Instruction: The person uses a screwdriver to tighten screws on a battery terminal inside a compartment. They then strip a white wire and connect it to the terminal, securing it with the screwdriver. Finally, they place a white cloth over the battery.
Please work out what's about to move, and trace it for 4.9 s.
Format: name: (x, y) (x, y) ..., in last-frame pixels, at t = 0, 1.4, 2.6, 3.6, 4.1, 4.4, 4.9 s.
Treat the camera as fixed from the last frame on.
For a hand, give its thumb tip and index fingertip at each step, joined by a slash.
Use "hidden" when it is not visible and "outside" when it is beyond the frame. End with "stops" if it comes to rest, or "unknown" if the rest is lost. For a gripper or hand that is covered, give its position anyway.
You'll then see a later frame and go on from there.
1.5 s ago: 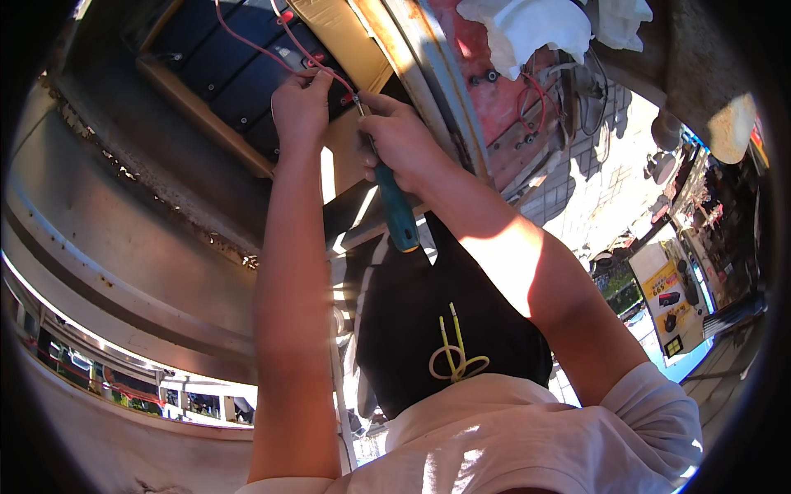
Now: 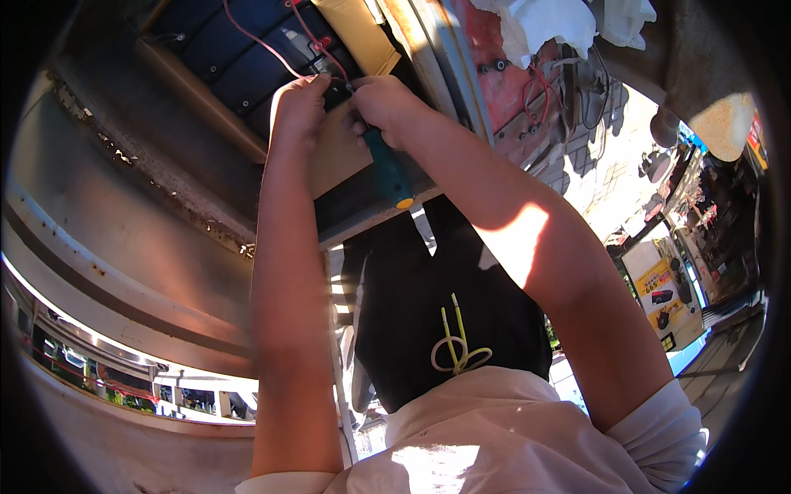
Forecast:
green-handled screwdriver: (372, 138) (386, 119) (364, 130) (378, 108) (380, 99) (404, 107) (371, 114)
short red jumper wire: (255, 40) (275, 47) (315, 22) (322, 20) (321, 12) stops
left hand: (327, 74)/(329, 82) (369, 107)/(390, 110) (342, 90)/(353, 71) (354, 82)/(357, 65) stops
right hand: (351, 102)/(341, 97) (405, 160)/(404, 120) (373, 166)/(363, 143) (394, 126)/(393, 113) (423, 133)/(394, 96) (435, 135)/(426, 118) (382, 127)/(377, 103)

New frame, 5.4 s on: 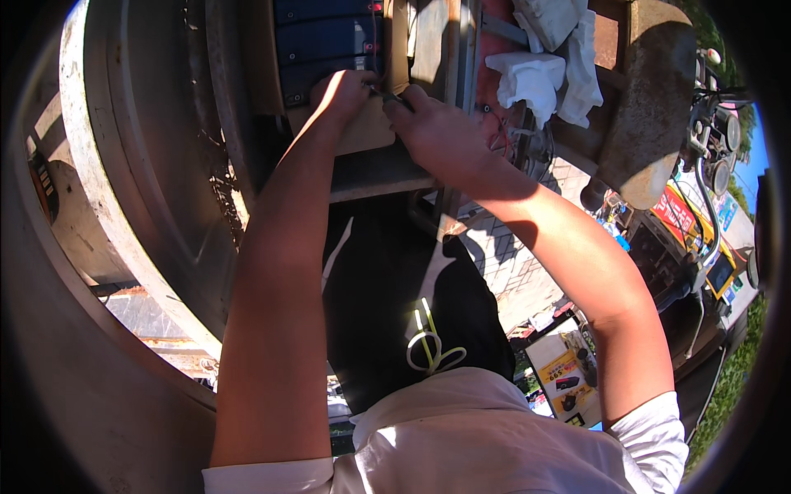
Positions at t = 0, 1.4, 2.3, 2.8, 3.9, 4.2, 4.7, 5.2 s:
green-handled screwdriver: (397, 101) (394, 98) (391, 99) (390, 99) (420, 142) (432, 160) (455, 193) (495, 249)
small metal terminal screws: hidden hidden hidden hidden (336, 137) (342, 126) (390, 145) hidden
left hand: (367, 90)/(374, 78) (365, 90)/(375, 80) (367, 93)/(380, 83) (367, 94)/(374, 86) (329, 111)/(339, 110) (331, 107)/(345, 108) (388, 124)/(396, 130) (489, 183)/(479, 194)
right hand: (404, 130)/(401, 114) (398, 108)/(402, 102) (400, 131)/(390, 116) (392, 127)/(391, 118) (395, 116)/(394, 111) (444, 190)/(443, 148) (467, 223)/(467, 192) (485, 222)/(489, 185)

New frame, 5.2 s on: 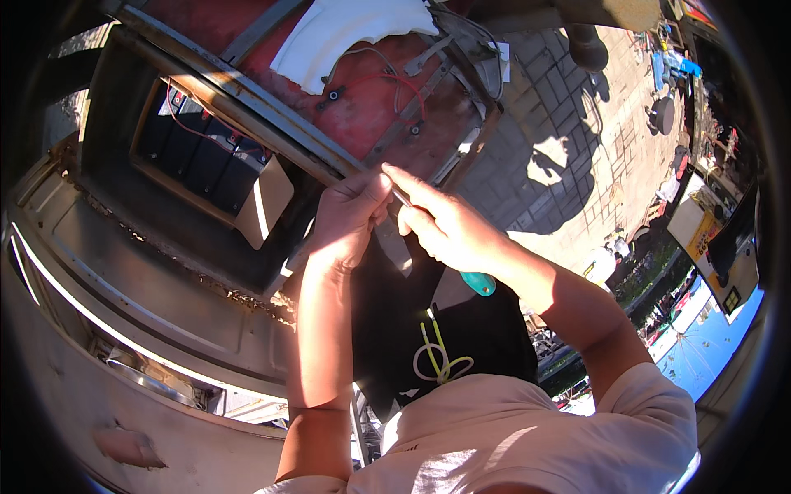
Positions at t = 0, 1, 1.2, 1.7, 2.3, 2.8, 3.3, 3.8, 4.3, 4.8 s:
green-handled screwdriver: (442, 237) (479, 226) (474, 222) (341, 240) (303, 228) (295, 204) (259, 185) (270, 169) (262, 144) (218, 165)
short red jumper wire: (415, 91) (422, 100) (326, 89) (200, 228) (206, 243) (205, 219) (195, 169) (213, 158) (209, 167) (209, 170)
small metal terminal screws: hidden hidden hidden hidden (239, 296) (228, 282) hidden hidden hidden hidden
left hand: (380, 175)/(384, 191) (413, 142)/(405, 130) (312, 154)/(299, 155) (226, 282)/(229, 278) (221, 291)/(223, 284) (210, 270)/(216, 264) (202, 219)/(205, 216) (224, 211)/(228, 212) (215, 191)/(240, 188) (223, 160)/(230, 153)
right hand: (408, 217)/(391, 170) (460, 186)/(447, 154) (450, 183)/(434, 150) (295, 216)/(272, 192) (262, 218)/(256, 203) (257, 195)/(259, 188) (242, 168)/(243, 166) (250, 149)/(251, 146) (241, 131)/(241, 136) (225, 191)/(204, 179)

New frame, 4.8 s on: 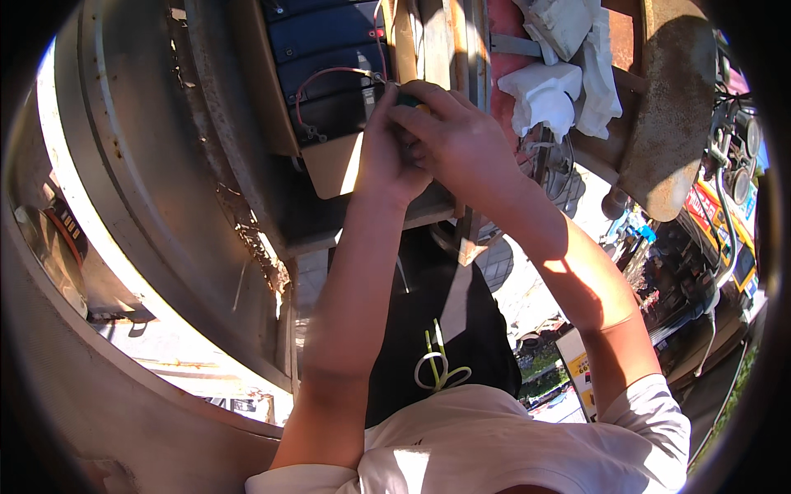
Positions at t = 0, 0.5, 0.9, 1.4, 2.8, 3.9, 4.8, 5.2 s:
green-handled screwdriver: (404, 99) (407, 86) (407, 90) (399, 89) (379, 82) (394, 118) (432, 213) (427, 222)
short red jumper wire: (313, 77) (313, 77) (313, 77) (313, 77) (356, 73) (316, 80) stops
small metal terminal screws: hidden hidden hidden hidden hidden (330, 164) (348, 177) (348, 186)
left hand: (385, 92)/(414, 99) (392, 79)/(402, 86) (392, 71)/(408, 78) (384, 71)/(405, 78) (344, 76)/(342, 79) (320, 158)/(327, 140) (326, 160)/(342, 158) (325, 170)/(341, 168)
right hand: (411, 132)/(402, 101) (429, 115)/(423, 90) (425, 118)/(417, 98) (409, 118)/(404, 93) (408, 113)/(407, 109) (412, 132)/(408, 116) (456, 241)/(447, 211) (450, 250)/(442, 220)

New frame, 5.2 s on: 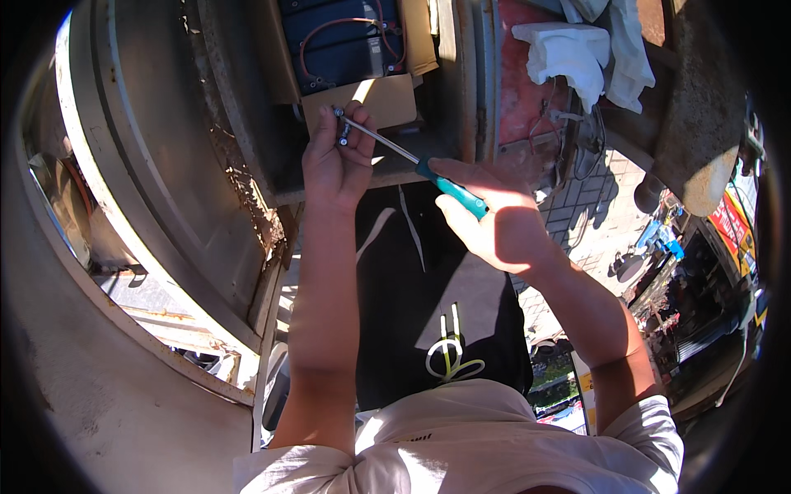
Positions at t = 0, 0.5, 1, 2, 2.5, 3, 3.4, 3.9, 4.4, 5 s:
green-handled screwdriver: (421, 165) (408, 156) (399, 111) (388, 114) (345, 127) (340, 117) (342, 109) (334, 110) (327, 94) (342, 98)
small metal terminal screws: (342, 130) (331, 130) (325, 100) (318, 100) hidden hidden hidden hidden hidden hidden
left hand: (319, 111)/(336, 111) (318, 107)/(332, 111) (316, 86)/(326, 86) (308, 77)/(327, 82) (310, 88)/(316, 102) (323, 96)/(329, 104) (321, 98)/(329, 101) (318, 100)/(325, 99) (325, 104)/(325, 87) (326, 108)/(324, 94)
right hand: (449, 202)/(439, 164) (434, 185)/(425, 152) (422, 147)/(409, 109) (419, 133)/(403, 112) (353, 149)/(362, 128) (338, 138)/(352, 122) (341, 117)/(348, 110) (334, 115)/(337, 113) (330, 102)/(330, 119) (345, 113)/(351, 102)

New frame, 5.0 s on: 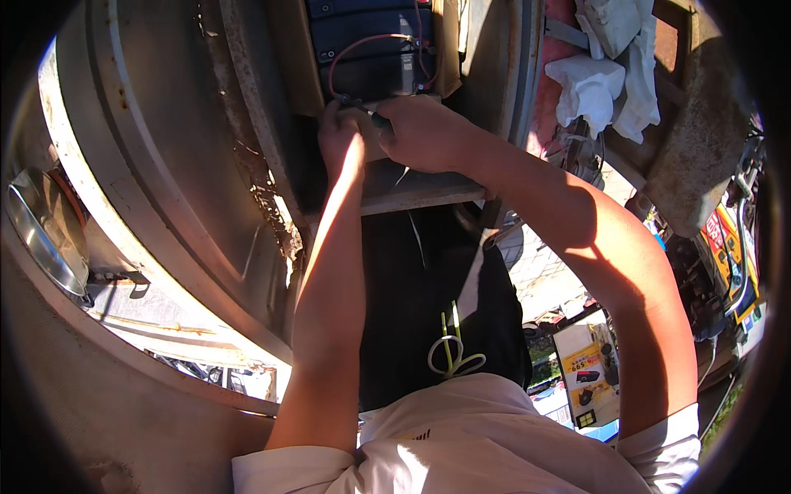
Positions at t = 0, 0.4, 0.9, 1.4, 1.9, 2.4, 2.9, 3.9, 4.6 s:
green-handled screwdriver: (377, 120) (366, 124) (328, 154) (328, 135) (331, 129) (334, 124) (341, 124) hidden hidden
left hand: (344, 117)/(340, 100) (345, 117)/(341, 102) (331, 112)/(347, 119) (340, 123)/(350, 112) (334, 119)/(347, 117) (334, 126)/(346, 124) (340, 123)/(350, 123) (342, 125)/(352, 123) (359, 129)/(369, 127)
right hand: (383, 138)/(383, 122) (368, 153)/(371, 140) (332, 139)/(333, 137) (330, 191)/(320, 167) (336, 176)/(330, 145) (337, 194)/(320, 160) (349, 175)/(341, 144) (337, 166)/(340, 158) (346, 161)/(345, 154)

